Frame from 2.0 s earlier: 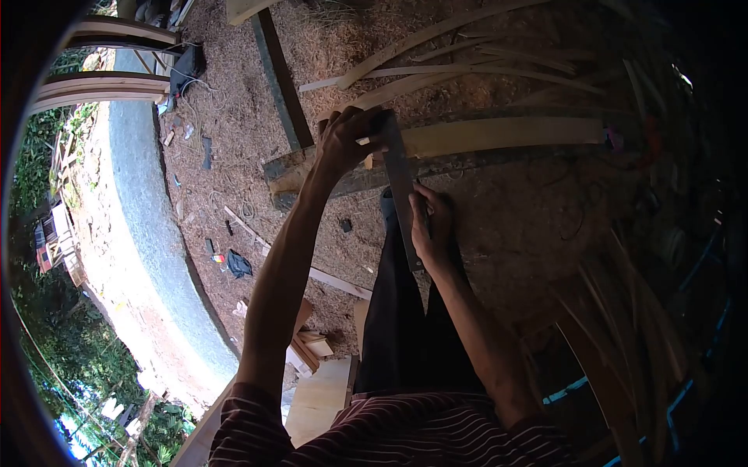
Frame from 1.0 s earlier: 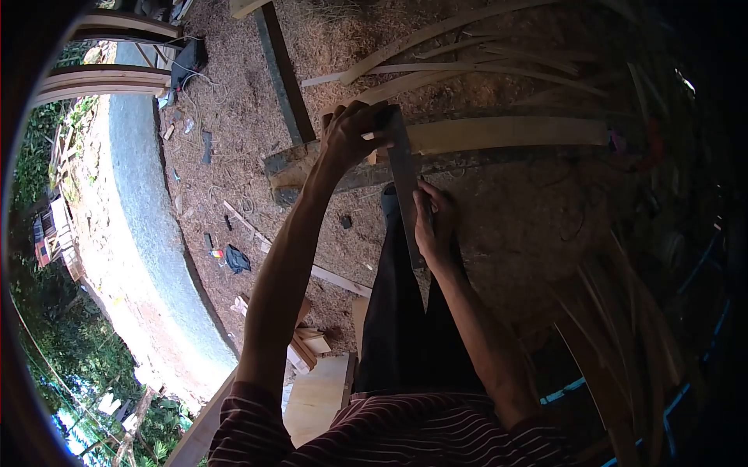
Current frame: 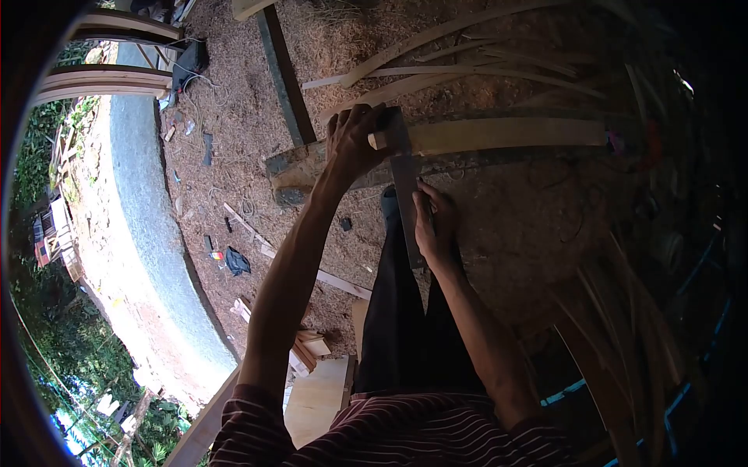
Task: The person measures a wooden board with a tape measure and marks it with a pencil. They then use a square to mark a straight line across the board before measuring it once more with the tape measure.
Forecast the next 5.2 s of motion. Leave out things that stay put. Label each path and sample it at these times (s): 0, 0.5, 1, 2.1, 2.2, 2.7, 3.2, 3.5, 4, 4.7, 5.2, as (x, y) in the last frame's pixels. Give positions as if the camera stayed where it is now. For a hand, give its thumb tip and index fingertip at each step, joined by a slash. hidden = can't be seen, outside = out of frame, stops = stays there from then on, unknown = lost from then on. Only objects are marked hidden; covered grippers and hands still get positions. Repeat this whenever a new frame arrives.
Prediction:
metal try square with red and black handle: (403, 172) (403, 172) (404, 173) (407, 174) (407, 175) (407, 175) (407, 173) (407, 174) (407, 175) (401, 166) (374, 199)
dark pencil: (429, 211) (433, 211) (434, 210) (445, 149) (444, 150) (441, 148) (435, 148) (435, 145) (434, 161) hidden hidden
left hand: (394, 149)/(384, 105) (397, 151)/(385, 104) (402, 149)/(396, 107) (405, 144)/(396, 109) (405, 142)/(396, 110) (403, 144)/(395, 108) (405, 142)/(395, 106) (406, 143)/(395, 109) (404, 143)/(397, 109) (389, 148)/(372, 110) (344, 226)/(323, 201)
right hand: (418, 192)/(418, 183) (418, 193)/(417, 184) (418, 193)/(417, 189) (424, 139)/(427, 141) (423, 139)/(427, 141) (418, 137)/(421, 137) (418, 137)/(422, 140) (417, 133)/(419, 137) (420, 155)/(422, 159) (402, 217)/(420, 202) (429, 234)/(427, 205)

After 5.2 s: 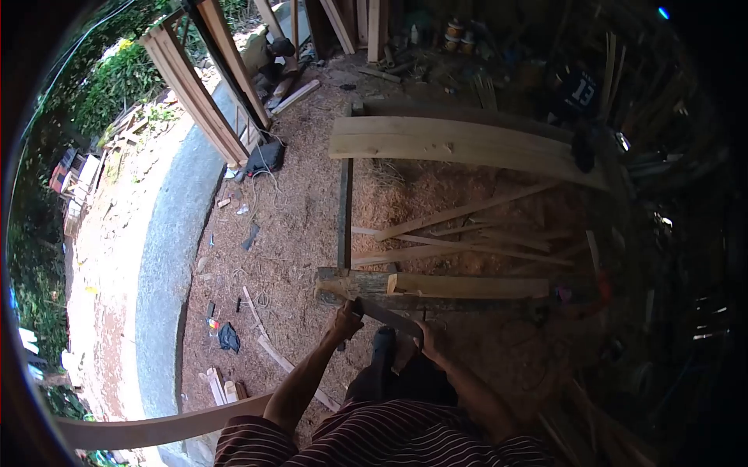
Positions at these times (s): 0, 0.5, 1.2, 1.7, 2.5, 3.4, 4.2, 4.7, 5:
metal try square with red and black handle: (383, 315) (359, 335) (338, 292) (336, 289) (339, 293) stops
left hand: (362, 323)/(354, 304) (341, 347)/(333, 335) (314, 287)/(314, 281) (317, 287)/(314, 274) (339, 297)/(347, 281) (325, 364)/(323, 364) (376, 367)/(373, 363) (396, 301)/(391, 284) (398, 293)/(396, 269)
right hand: (415, 337)/(418, 320) (403, 345)/(395, 326) (362, 315)/(366, 299) (366, 313)/(363, 294) (360, 292)/(361, 283) (454, 384)/(452, 384) (484, 388)/(484, 381) (520, 311)/(527, 294) (496, 292)/(497, 269)

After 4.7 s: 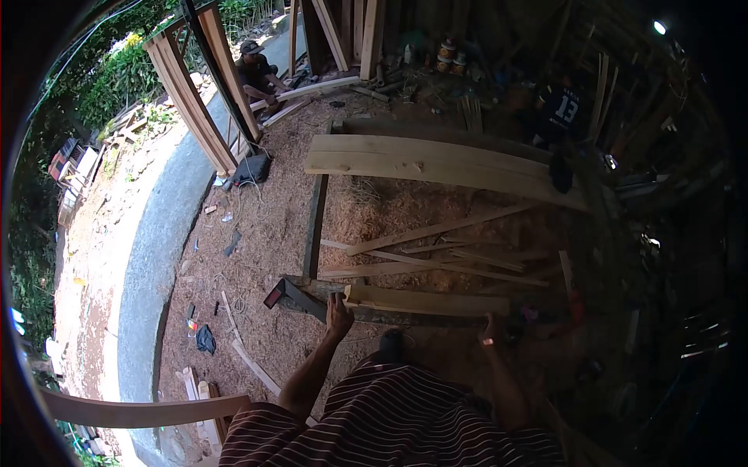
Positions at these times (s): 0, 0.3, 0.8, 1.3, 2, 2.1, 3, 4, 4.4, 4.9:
short pale wooden board: (428, 302) (428, 302) (424, 303) (424, 303) (424, 309) (424, 310) (425, 314) (425, 317) (422, 305) (423, 307)
left hand: (349, 310)/(344, 294) (353, 304)/(352, 280) (355, 302)/(355, 284) (356, 302)/(355, 285) (352, 314)/(354, 294) (352, 315)/(354, 294) (358, 322)/(360, 296) (353, 326)/(366, 296) (354, 317)/(363, 290) (354, 313)/(366, 287)
right hand: (478, 328)/(486, 312) (453, 309)/(456, 287) (450, 315)/(449, 295) (452, 313)/(449, 295) (451, 325)/(448, 301) (451, 327)/(447, 304) (450, 334)/(445, 303) (447, 337)/(435, 303) (446, 315)/(431, 286) (444, 317)/(432, 287)

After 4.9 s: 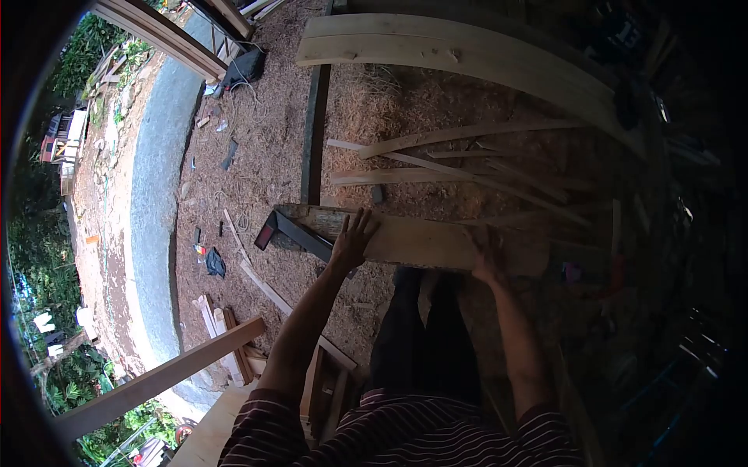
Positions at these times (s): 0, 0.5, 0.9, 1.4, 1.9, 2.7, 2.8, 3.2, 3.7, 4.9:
pink tape measure with yellow blade: (570, 272) (570, 272) (570, 272) (570, 272) (570, 272) (570, 272) (570, 272) (570, 272) (557, 276) (484, 336)
left hand: (363, 255)/(379, 221) (363, 254)/(378, 223) (386, 290)/(397, 271) (374, 307)/(371, 300) (432, 325)/(429, 318) (546, 289)/(543, 289) (550, 289)/(546, 288) (550, 264)/(553, 259) (561, 272)/(564, 262) (468, 349)/(465, 342)
right hand: (477, 266)/(466, 228) (477, 261)/(470, 232) (482, 299)/(489, 278) (469, 371)/(471, 370) (459, 405)/(456, 407) (563, 332)/(561, 330) (571, 322)/(570, 319) (573, 292)/(586, 268) (568, 285)/(574, 267) (468, 365)/(460, 351)

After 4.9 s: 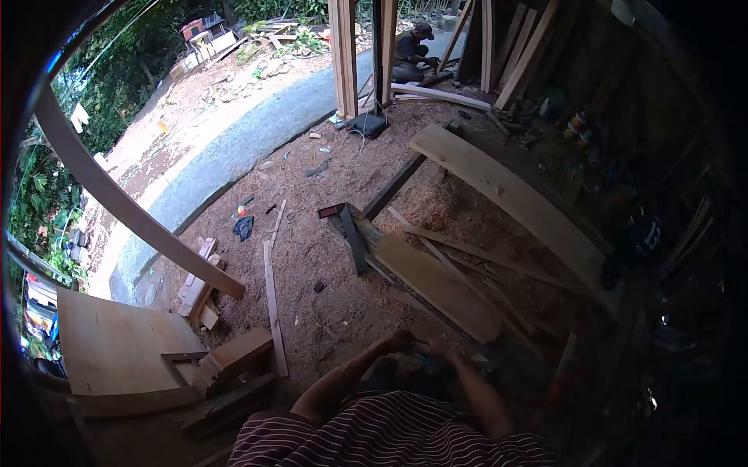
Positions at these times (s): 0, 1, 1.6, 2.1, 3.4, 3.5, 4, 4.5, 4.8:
pink tape measure with yellow blade: (430, 350) (434, 327) (448, 329) (411, 310) (405, 300) (405, 301) (410, 293) (406, 287) (399, 272)
left hand: (417, 344)/(416, 344) (406, 318)/(400, 316) (395, 298)/(388, 296) (377, 275)/(374, 275) (370, 263)/(369, 263) (371, 264)/(369, 263) (378, 257)/(371, 256) (379, 254)/(373, 251) (383, 248)/(382, 244)
right hand: (413, 348)/(410, 343) (420, 324)/(425, 326) (433, 321)/(439, 320) (399, 303)/(408, 305) (400, 291)/(403, 297) (400, 291)/(404, 297) (406, 284)/(410, 290) (404, 276)/(406, 281) (395, 262)/(399, 266)

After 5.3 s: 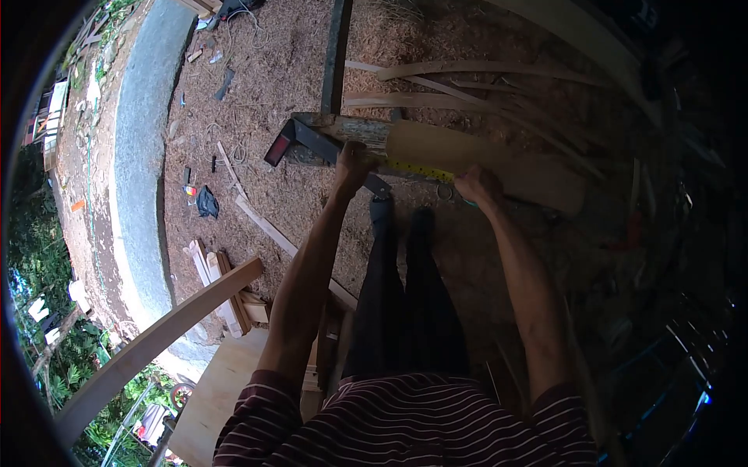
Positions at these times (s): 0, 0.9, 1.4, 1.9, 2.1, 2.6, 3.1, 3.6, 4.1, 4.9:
left hand: (376, 155)/(364, 145) (396, 163)/(369, 143) (398, 160)/(366, 143) (406, 167)/(378, 143) (401, 164)/(375, 144) stops

